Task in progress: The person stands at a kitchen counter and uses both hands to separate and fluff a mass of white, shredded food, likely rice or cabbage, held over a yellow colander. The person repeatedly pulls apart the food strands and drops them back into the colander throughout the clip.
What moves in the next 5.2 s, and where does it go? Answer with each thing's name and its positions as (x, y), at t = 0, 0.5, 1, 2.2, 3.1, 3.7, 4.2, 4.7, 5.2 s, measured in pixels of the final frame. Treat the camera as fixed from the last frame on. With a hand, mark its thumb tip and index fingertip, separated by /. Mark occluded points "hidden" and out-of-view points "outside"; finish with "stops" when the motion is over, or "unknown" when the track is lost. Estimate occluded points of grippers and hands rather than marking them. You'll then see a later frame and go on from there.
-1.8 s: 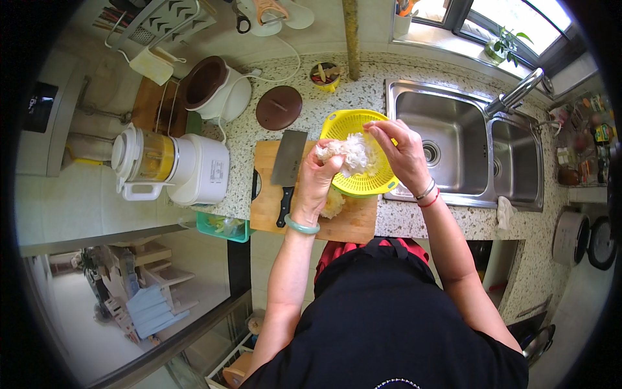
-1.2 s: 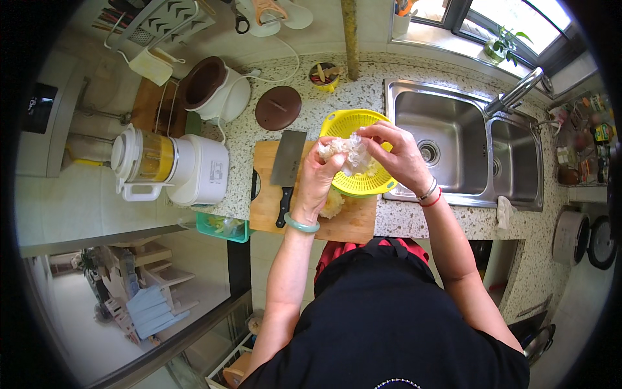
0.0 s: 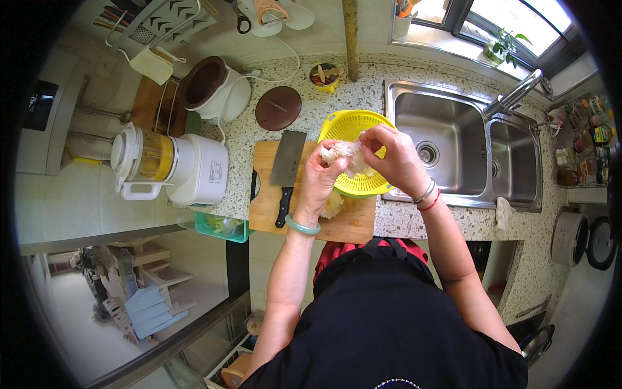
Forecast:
white snow fungus clump: (343, 154) (344, 154) (345, 152) (340, 152) (340, 150) (350, 154) (358, 161) (341, 152) (341, 147)
left hand: (349, 158)/(345, 145) (350, 157)/(346, 144) (348, 157)/(348, 144) (350, 156)/(347, 144) (345, 155)/(344, 141) (356, 158)/(353, 145) (357, 164)/(356, 150) (336, 159)/(338, 142) (332, 149)/(342, 139)
right hand: (364, 148)/(366, 141) (368, 144)/(369, 139) (370, 136)/(365, 130) (363, 147)/(363, 142) (360, 149)/(360, 140) (368, 149)/(371, 145) (376, 148)/(375, 146) (370, 139)/(370, 134) (371, 141)/(372, 135)

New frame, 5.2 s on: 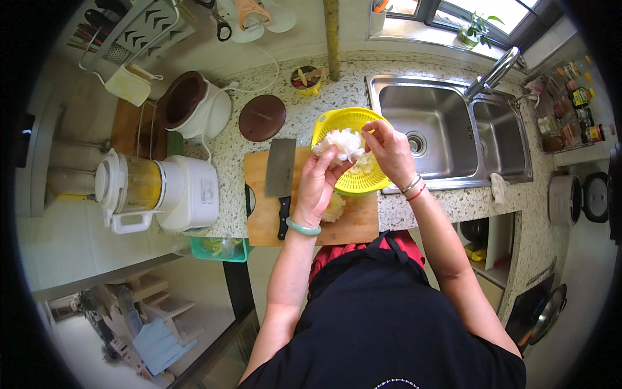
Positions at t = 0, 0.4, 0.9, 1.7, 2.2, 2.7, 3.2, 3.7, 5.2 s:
white snow fungus clump: (340, 145) (333, 138) (351, 134) (344, 131) (339, 134) (340, 132) (345, 131) stops
left hand: (332, 148)/(339, 138) (320, 145)/(327, 136) (350, 145)/(344, 132) (345, 141)/(333, 135) (340, 143)/(332, 138) (336, 145)/(331, 137) (349, 146)/(338, 138) (349, 145)/(341, 141) (351, 144)/(341, 132)
right hand: (367, 136)/(367, 130) (367, 134)/(367, 129) (368, 146)/(369, 134) (361, 144)/(366, 140) (358, 143)/(360, 140) (370, 136)/(369, 128) (359, 147)/(363, 142) (356, 150)/(362, 147) (362, 143)/(370, 140)

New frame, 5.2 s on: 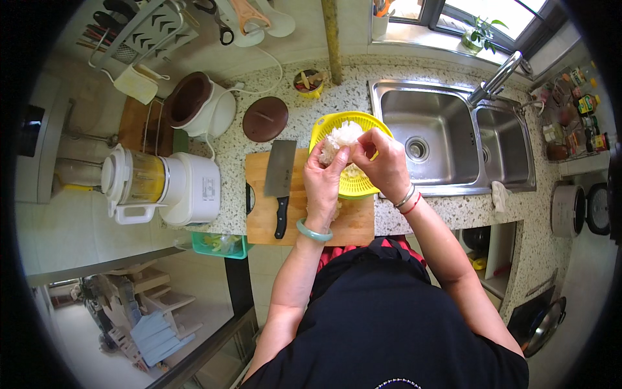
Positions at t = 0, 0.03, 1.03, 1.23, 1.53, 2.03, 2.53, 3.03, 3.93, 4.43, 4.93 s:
left hand: (345, 148)/(336, 136) (344, 148)/(336, 136) (327, 150)/(330, 138) (331, 151)/(334, 138) (331, 152)/(335, 139) (331, 154)/(338, 143) (343, 153)/(339, 142) (346, 153)/(340, 143) (333, 150)/(333, 140) (336, 149)/(334, 139) (341, 150)/(336, 139)
right hand: (356, 147)/(364, 145) (356, 146)/(364, 144) (378, 126)/(377, 128) (375, 130)/(372, 131) (373, 131)/(371, 133) (362, 144)/(360, 144) (359, 141)/(361, 133) (356, 148)/(359, 144) (364, 136)/(362, 137) (360, 142)/(362, 135) (355, 143)/(356, 139)

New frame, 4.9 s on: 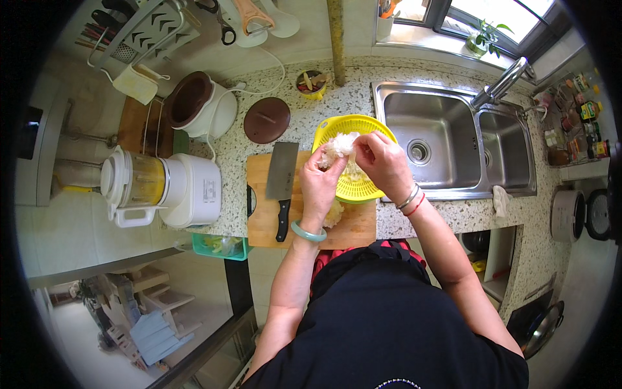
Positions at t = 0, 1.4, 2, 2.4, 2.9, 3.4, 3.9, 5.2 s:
left hand: (345, 155)/(340, 144) (345, 159)/(341, 146) (342, 160)/(339, 147) (341, 159)/(338, 146) (343, 159)/(338, 145) (344, 159)/(340, 145) (339, 162)/(337, 146) (335, 165)/(333, 145)
right hand: (359, 149)/(361, 145) (361, 152)/(364, 145) (369, 144)/(372, 142) (372, 145)/(365, 141) (358, 152)/(359, 140) (360, 149)/(362, 146) (372, 144)/(373, 140) (369, 143)/(366, 139)

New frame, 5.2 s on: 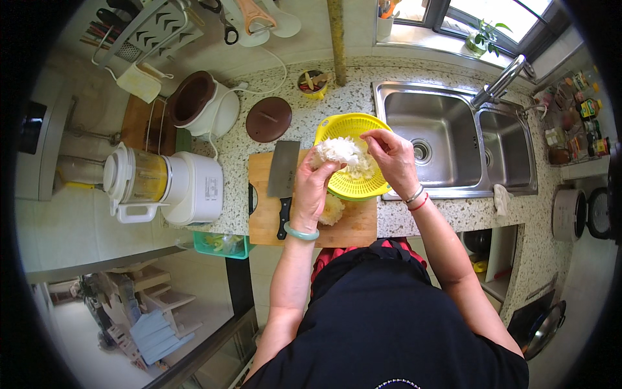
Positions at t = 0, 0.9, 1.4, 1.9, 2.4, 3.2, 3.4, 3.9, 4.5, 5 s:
right hand: (369, 140)/(366, 137) (362, 146)/(362, 140) (368, 141)/(367, 136) (356, 149)/(360, 142) (363, 142)/(365, 137) (354, 148)/(357, 141) (356, 150)/(358, 144) (357, 147)/(362, 143) (367, 141)/(366, 135) (367, 143)/(369, 136)

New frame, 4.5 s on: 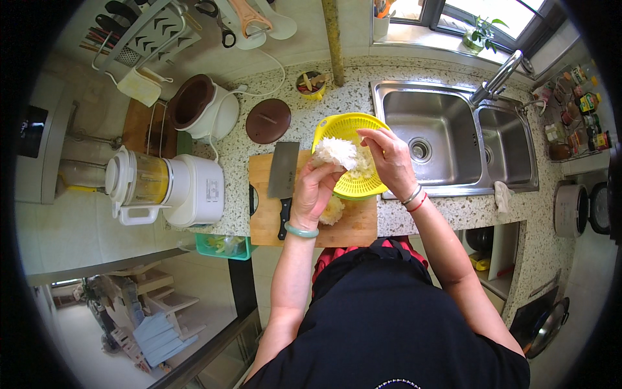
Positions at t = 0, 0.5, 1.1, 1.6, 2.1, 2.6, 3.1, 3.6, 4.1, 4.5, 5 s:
left hand: (332, 165)/(336, 145) (335, 163)/(338, 145) (337, 159)/(337, 141) (340, 159)/(340, 140) (340, 159)/(339, 142) (335, 160)/(334, 142) (343, 157)/(338, 145) (343, 160)/(340, 147) (334, 159)/(333, 146) (334, 157)/(334, 145) (341, 155)/(337, 144)
right hand: (365, 140)/(364, 134) (364, 142)/(367, 136) (357, 145)/(358, 140) (354, 147)/(356, 141) (355, 149)/(356, 143) (360, 139)/(360, 134) (352, 147)/(354, 140) (355, 146)/(358, 143) (362, 139)/(364, 135) (362, 141)/(365, 134) (353, 149)/(355, 143)

